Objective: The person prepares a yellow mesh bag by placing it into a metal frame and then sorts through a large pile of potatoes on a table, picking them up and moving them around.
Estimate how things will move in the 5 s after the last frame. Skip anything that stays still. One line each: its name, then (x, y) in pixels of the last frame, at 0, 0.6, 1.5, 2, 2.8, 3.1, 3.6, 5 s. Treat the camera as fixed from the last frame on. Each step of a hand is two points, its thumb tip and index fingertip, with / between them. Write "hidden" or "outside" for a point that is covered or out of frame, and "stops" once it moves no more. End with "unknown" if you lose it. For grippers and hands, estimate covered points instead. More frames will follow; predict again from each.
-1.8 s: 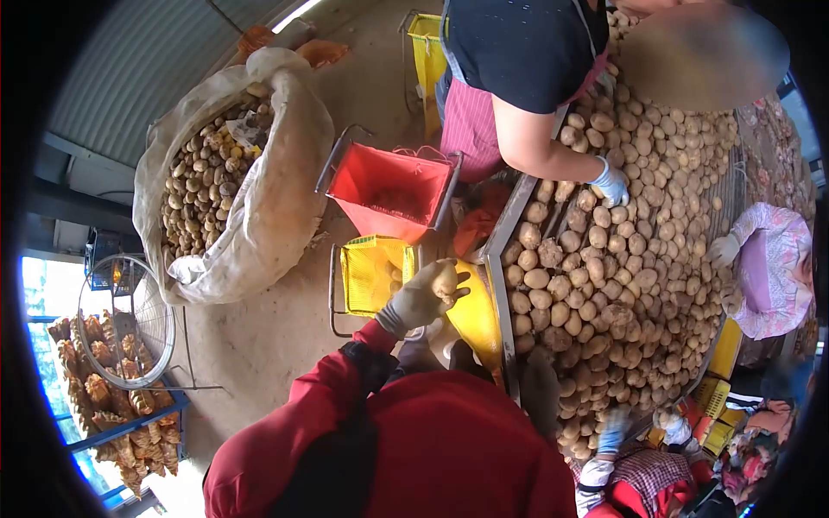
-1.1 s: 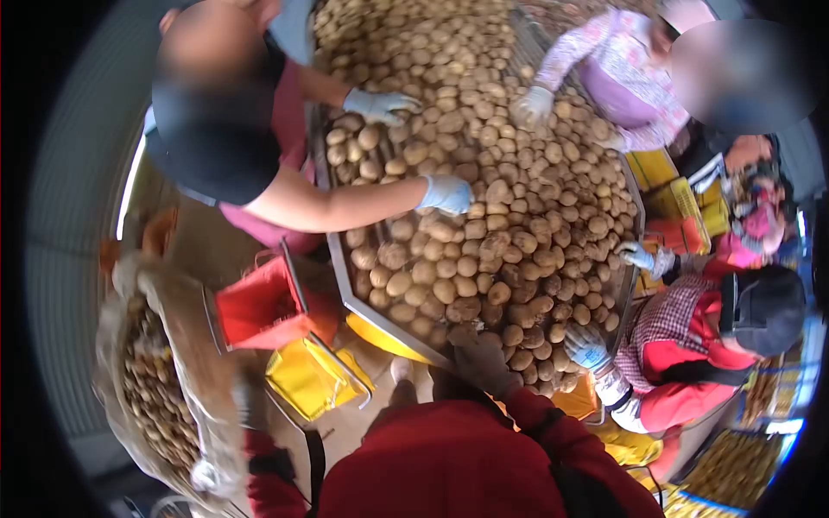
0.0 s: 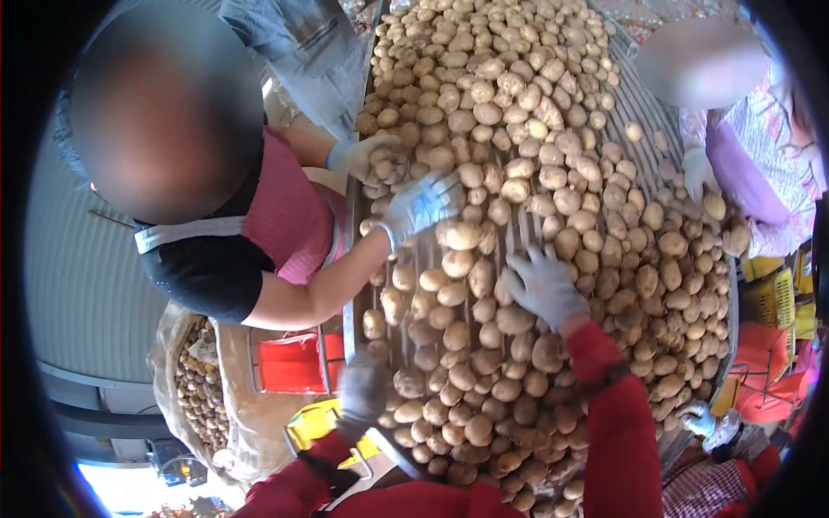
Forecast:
large brown potato: hidden (472, 236) (472, 416) (362, 482) (302, 442) hidden hidden hidden
left hand: (387, 379)/(383, 356) (362, 363)/(338, 343) (372, 384)/(348, 352) (342, 500)/(359, 469) (301, 440)/(302, 424) (315, 418)/(316, 414) (508, 468)/(529, 456) (415, 459)/(429, 456)
right hand: (508, 274)/(515, 265) (476, 219)/(479, 206) (463, 438)/(497, 384) (375, 485)/(377, 466) (435, 511)/(437, 501) outside outside/(472, 510) (506, 497)/(504, 477)

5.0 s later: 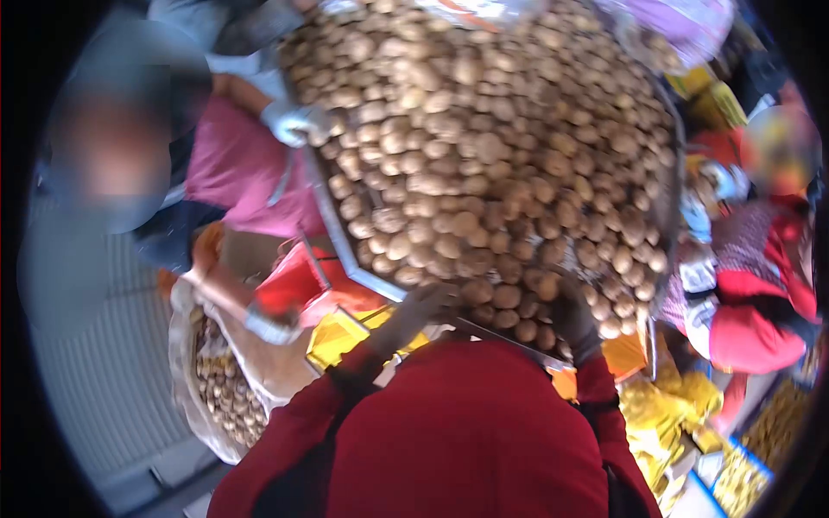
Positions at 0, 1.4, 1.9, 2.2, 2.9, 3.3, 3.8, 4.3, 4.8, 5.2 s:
left hand: (444, 295)/(456, 293) (468, 300)/(467, 274) (398, 276)/(365, 266) (386, 268)/(348, 280) (383, 287)/(373, 277) (388, 280)/(383, 290) (402, 294)/(390, 291) (497, 250)/(499, 227) (492, 298)/(502, 266) (490, 268)/(500, 268)
right hand: (564, 281)/(546, 267) (617, 322)/(617, 311) (525, 293)/(531, 272) (555, 299)/(562, 274) (548, 358)/(548, 344) (519, 327)/(516, 311) (543, 323)/(547, 301) (507, 292)/(505, 270) (560, 273)/(535, 270) (558, 257)/(533, 253)

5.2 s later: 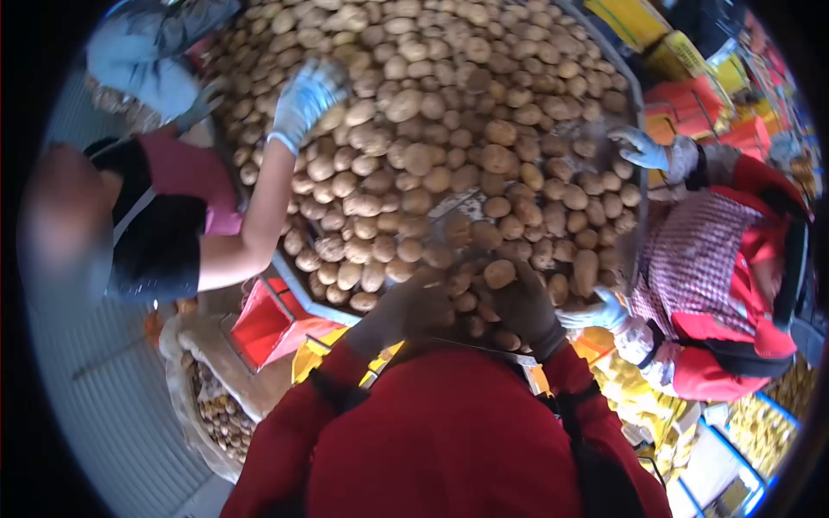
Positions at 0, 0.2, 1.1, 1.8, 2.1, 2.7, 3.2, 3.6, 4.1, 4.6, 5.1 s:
oval brown potato: (500, 273) (428, 304) hidden hidden hidden hidden hidden hidden hidden hidden hidden
left hand: (433, 293)/(448, 285) (444, 304)/(466, 293) (296, 315)/(291, 304) (407, 222)/(412, 193) (430, 103)/(421, 80) (452, 223)/(453, 201) (457, 201)/(461, 197) (445, 270)/(449, 244) (392, 213)/(407, 218) (435, 247)/(434, 216) (351, 346)/(358, 345)
right hand: (513, 266)/(485, 261) (444, 305)/(433, 280) (455, 346)/(443, 332) (481, 142)/(485, 119) (449, 231)/(452, 214) (467, 108)/(476, 99) (458, 203)/(451, 197) (458, 245)/(454, 241) (451, 177)/(451, 159) (484, 211)/(481, 197) (435, 269)/(434, 257)

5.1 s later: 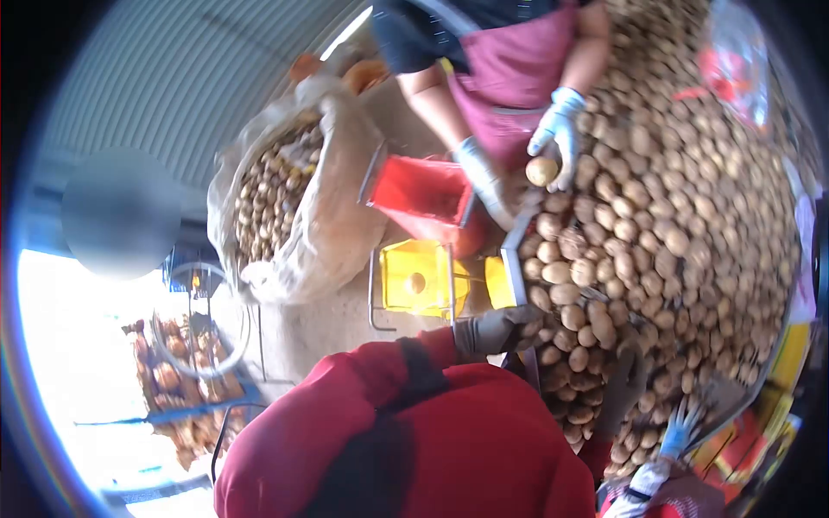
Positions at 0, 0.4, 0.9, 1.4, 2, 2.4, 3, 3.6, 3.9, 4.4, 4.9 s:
oval pale potato: hidden hidden hidden hidden hidden hidden hidden (722, 254) (700, 317) (514, 339) hidden
small round potato: hidden hidden hidden hidden hidden hidden hidden hidden (671, 285) (491, 348) hidden
left hand: (530, 321)/(534, 327) (425, 261)/(434, 258) (607, 366)/(630, 343) (716, 297)/(727, 285) (677, 328)/(684, 312) (719, 250)/(720, 238) (665, 273)/(663, 263) (708, 251)/(700, 258) (686, 279)/(681, 285) (515, 326)/(531, 339) (400, 202)/(418, 210)
right hand: (627, 356)/(628, 347) (590, 364)/(598, 351) (581, 392)/(599, 375) (707, 341)/(723, 326) (707, 287)/(719, 285) (671, 314)/(693, 299) (724, 240)/(723, 243) (718, 263)/(724, 243) (708, 325)/(700, 300) (542, 334)/(543, 312) (528, 345)/(535, 331)

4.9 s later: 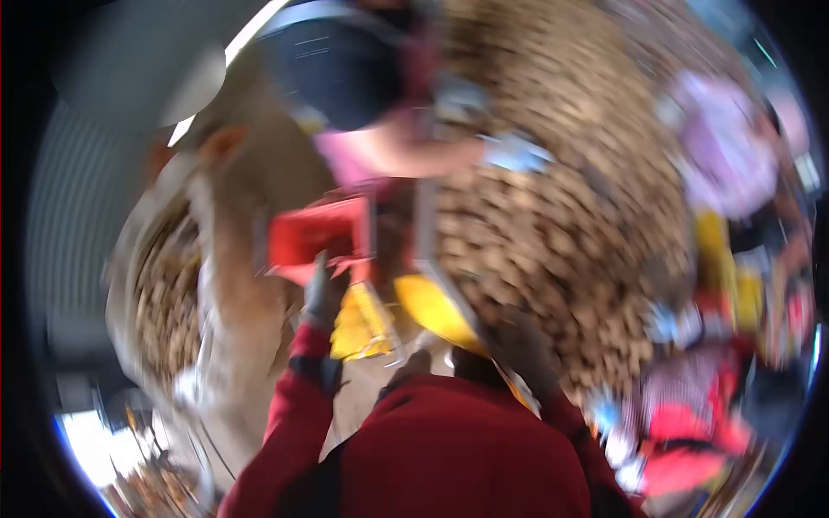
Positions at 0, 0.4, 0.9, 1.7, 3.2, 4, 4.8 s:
round brown potato: hidden hidden hidden hidden (595, 257) (502, 256) (330, 266)
left hand: (323, 254)/(342, 256) (536, 322)/(540, 309) (563, 253)/(566, 229) (562, 249)/(558, 244) (573, 271)/(579, 247) (490, 282)/(483, 241) (324, 257)/(331, 263)
right hand: (499, 330)/(498, 316) (539, 355)/(544, 335) (569, 281)/(581, 266) (581, 262)/(581, 250) (613, 253)/(592, 239) (509, 271)/(509, 223) (499, 315)/(498, 299)

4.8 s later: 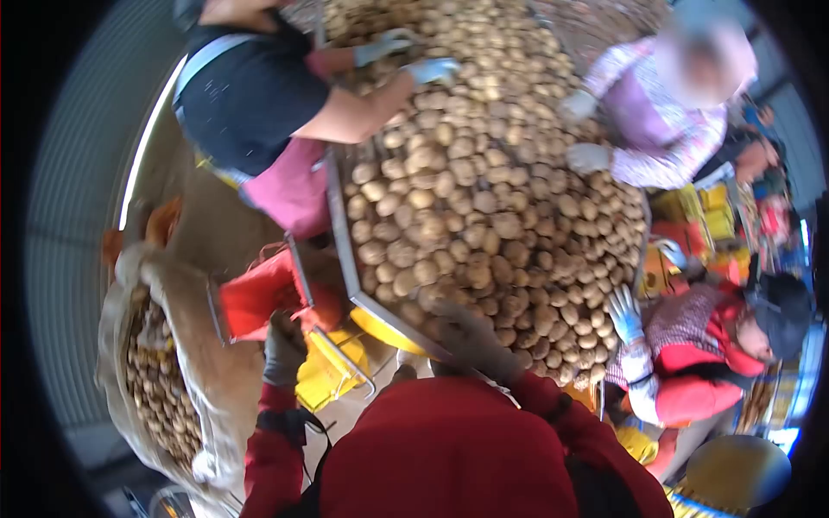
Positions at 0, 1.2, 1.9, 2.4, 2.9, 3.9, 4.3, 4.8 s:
left hand: (275, 316)/(283, 320) (510, 98)/(498, 70) (500, 190)/(507, 180) (499, 136)/(489, 136) (514, 174)/(506, 156) (500, 198)/(498, 185) (487, 253)/(484, 238) (408, 190)/(399, 188)
right hand: (439, 332)/(435, 317) (521, 293)/(519, 279) (517, 118)/(520, 111) (526, 182)/(529, 172) (511, 142)/(519, 133) (552, 236)/(539, 226) (496, 176)/(487, 161) (524, 246)/(522, 233)

